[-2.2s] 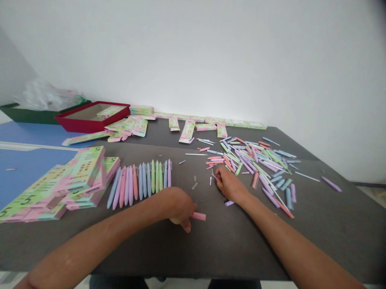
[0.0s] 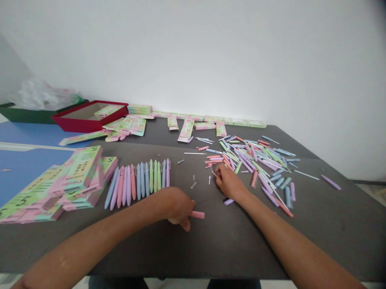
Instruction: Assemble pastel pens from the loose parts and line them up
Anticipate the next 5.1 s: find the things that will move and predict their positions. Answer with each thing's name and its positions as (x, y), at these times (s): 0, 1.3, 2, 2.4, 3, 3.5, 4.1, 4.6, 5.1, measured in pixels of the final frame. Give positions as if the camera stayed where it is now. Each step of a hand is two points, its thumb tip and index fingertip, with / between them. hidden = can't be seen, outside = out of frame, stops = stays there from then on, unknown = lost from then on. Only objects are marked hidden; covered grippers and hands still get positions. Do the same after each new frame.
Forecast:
pink pen barrel: (197, 214) (197, 217) (197, 218) (197, 218) (197, 218) (190, 193) (192, 196) (192, 199) (192, 200)
small pale pink pen plunger: (214, 173) (213, 172) (214, 171) (214, 171) (214, 174) (213, 185) hidden hidden hidden
left hand: (188, 233)/(194, 206) (188, 235)/(194, 207) (188, 237)/(194, 208) (187, 236)/(194, 209) (188, 237)/(194, 210) (183, 210)/(186, 192) (184, 214)/(186, 197) (183, 217)/(186, 199) (183, 218)/(183, 204)
right hand: (219, 178)/(216, 174) (217, 177)/(211, 169) (215, 175)/(216, 172) (219, 172)/(218, 173) (219, 176)/(219, 176) (221, 187)/(220, 188) (204, 200)/(203, 203) (203, 202)/(198, 198) (200, 209)/(195, 195)

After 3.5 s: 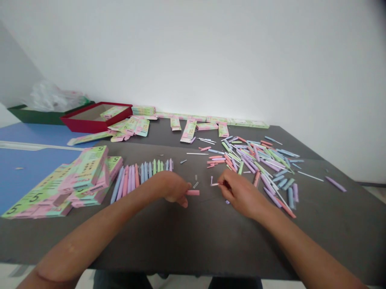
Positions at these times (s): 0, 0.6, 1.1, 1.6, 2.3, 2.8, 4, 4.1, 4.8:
pink pen barrel: (192, 193) (194, 196) (194, 198) (194, 199) (193, 190) (184, 180) (184, 181) (185, 180) (179, 178)
left hand: (185, 209)/(188, 191) (186, 213)/(188, 196) (185, 216)/(188, 198) (185, 217)/(185, 203) (187, 210)/(191, 197) (189, 200)/(170, 202) (185, 197)/(187, 191) unknown
right hand: (223, 187)/(222, 188) (206, 199)/(205, 202) (205, 201)/(200, 198) (202, 208)/(197, 195) (194, 194)/(193, 192) (188, 174)/(188, 180) (184, 182)/(185, 178) (183, 183)/(186, 179) (222, 158)/(221, 160)

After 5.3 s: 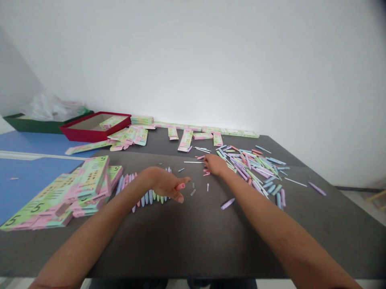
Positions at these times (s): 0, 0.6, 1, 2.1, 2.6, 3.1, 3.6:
pink pen barrel: (180, 186) (178, 181) (182, 187) (185, 189) (185, 193) stops
white pen refill: (194, 162) (197, 152) (200, 184) (197, 188) stops
left hand: (181, 202)/(190, 179) (178, 199)/(189, 178) (180, 206)/(189, 193) (182, 209)/(178, 206) (183, 212)/(176, 211) stops
right hand: (206, 162)/(205, 163) (201, 157)/(200, 154) (216, 182)/(211, 184) (203, 194)/(200, 181) (202, 190)/(208, 198) (202, 192)/(202, 197) (202, 192)/(201, 194)

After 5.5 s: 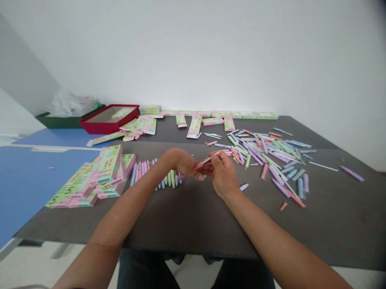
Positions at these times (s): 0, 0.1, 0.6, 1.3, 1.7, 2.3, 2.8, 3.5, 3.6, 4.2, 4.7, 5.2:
pink pen barrel: (199, 165) (199, 166) (198, 166) (197, 167) (195, 168) (194, 167) (193, 169) (193, 171) stops
white pen refill: (210, 157) (210, 158) (210, 159) (208, 162) (207, 164) (207, 163) (206, 165) (202, 168) (202, 168) (203, 167) (202, 168) (202, 172)
right hand: (213, 155)/(211, 157) (212, 155)/(211, 158) (211, 158)/(210, 159) (210, 162)/(207, 162) (208, 164)/(206, 165) (209, 163)/(209, 164) (208, 164)/(207, 166) (206, 165)/(205, 171) (206, 166)/(205, 171) (206, 167)/(204, 168) (205, 167)/(203, 171) (205, 170)/(204, 176)

